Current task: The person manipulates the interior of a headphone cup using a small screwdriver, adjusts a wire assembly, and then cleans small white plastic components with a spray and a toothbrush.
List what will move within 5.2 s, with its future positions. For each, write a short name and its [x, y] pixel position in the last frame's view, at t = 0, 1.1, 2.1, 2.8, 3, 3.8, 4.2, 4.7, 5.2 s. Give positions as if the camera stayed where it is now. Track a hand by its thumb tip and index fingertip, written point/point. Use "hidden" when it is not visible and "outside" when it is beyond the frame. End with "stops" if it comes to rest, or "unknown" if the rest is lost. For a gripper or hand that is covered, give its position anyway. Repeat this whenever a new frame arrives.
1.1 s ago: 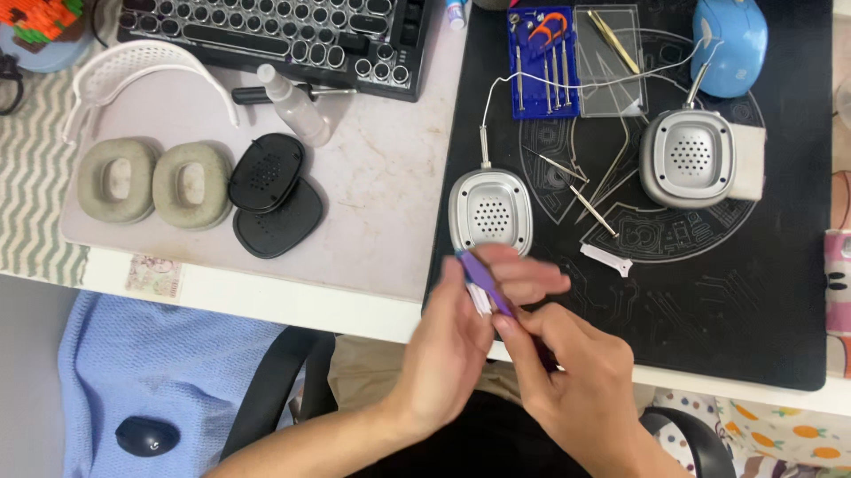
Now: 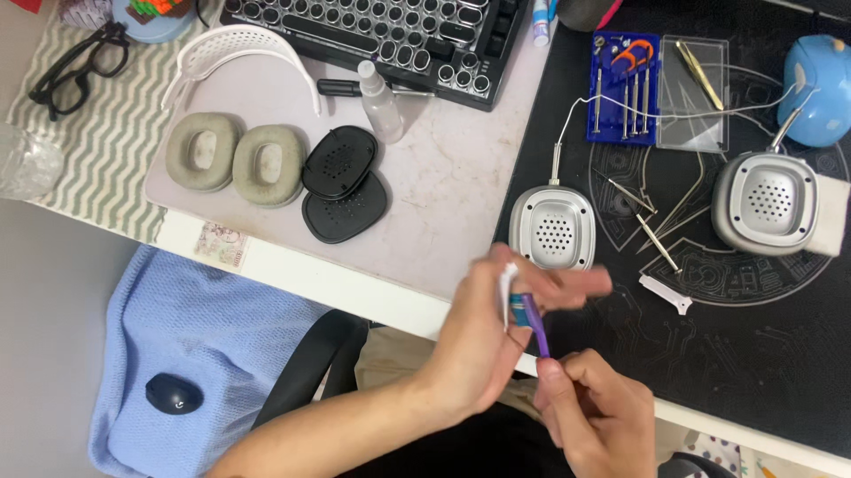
purple toothbrush: [539, 332] [714, 343] [787, 311] [763, 303] [782, 318] hidden hidden hidden hidden
small white plastic piece: [507, 293] [681, 334] [693, 296] [693, 296] [693, 296] hidden hidden hidden hidden
white perforated headband: [233, 41] [233, 41] [233, 34] [16, 130] [72, 216] outside [84, 381] [90, 408] [71, 405]
small clear spray bottle: [380, 105] [380, 105] [380, 105] [380, 105] [380, 105] [310, 106] [269, 319] [195, 328] [215, 368]
left hand: [525, 268]/[571, 308] [630, 329]/[645, 282] outside/[251, 72] [90, 165]/[37, 61] [79, 241]/[83, 153] outside/[66, 322] [58, 392]/[60, 322] [98, 432]/[78, 350] [42, 423]/[55, 358]
right hand: [548, 362]/[547, 403] [675, 353]/[691, 347] [785, 322]/[796, 300] [779, 319]/[791, 294] [777, 304]/[803, 279] [224, 126]/[210, 82] [110, 369]/[107, 302] [67, 421]/outside [97, 458]/[34, 428]

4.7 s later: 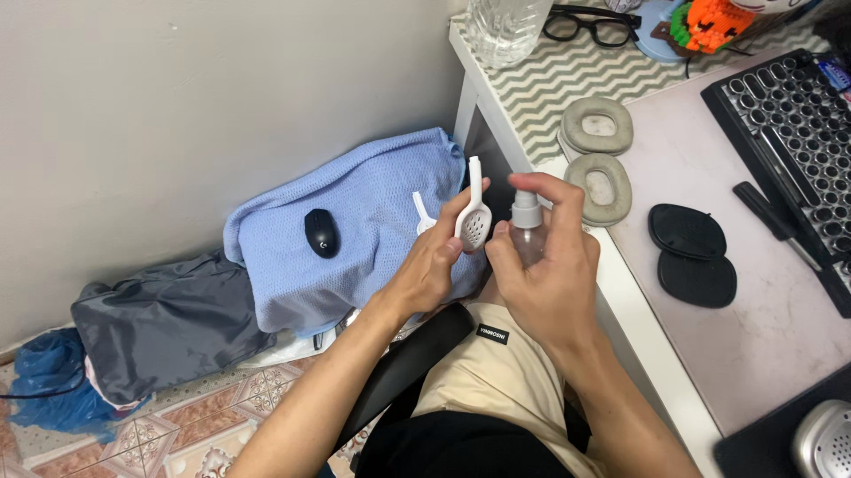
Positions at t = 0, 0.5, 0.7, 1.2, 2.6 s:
white perforated headband: [471, 226] [437, 207] [435, 206] [435, 211] [397, 243]
small clear spray bottle: [528, 236] [505, 270] [494, 275] [498, 305] [503, 328]
left hand: [456, 243]/[478, 181] [410, 198]/[446, 167] [406, 193]/[449, 173] [401, 185]/[442, 178] [385, 179]/[419, 185]
right hand: [504, 231]/[516, 177] [482, 267]/[492, 216] [475, 273]/[478, 220] [475, 303]/[481, 257] [482, 330]/[492, 293]

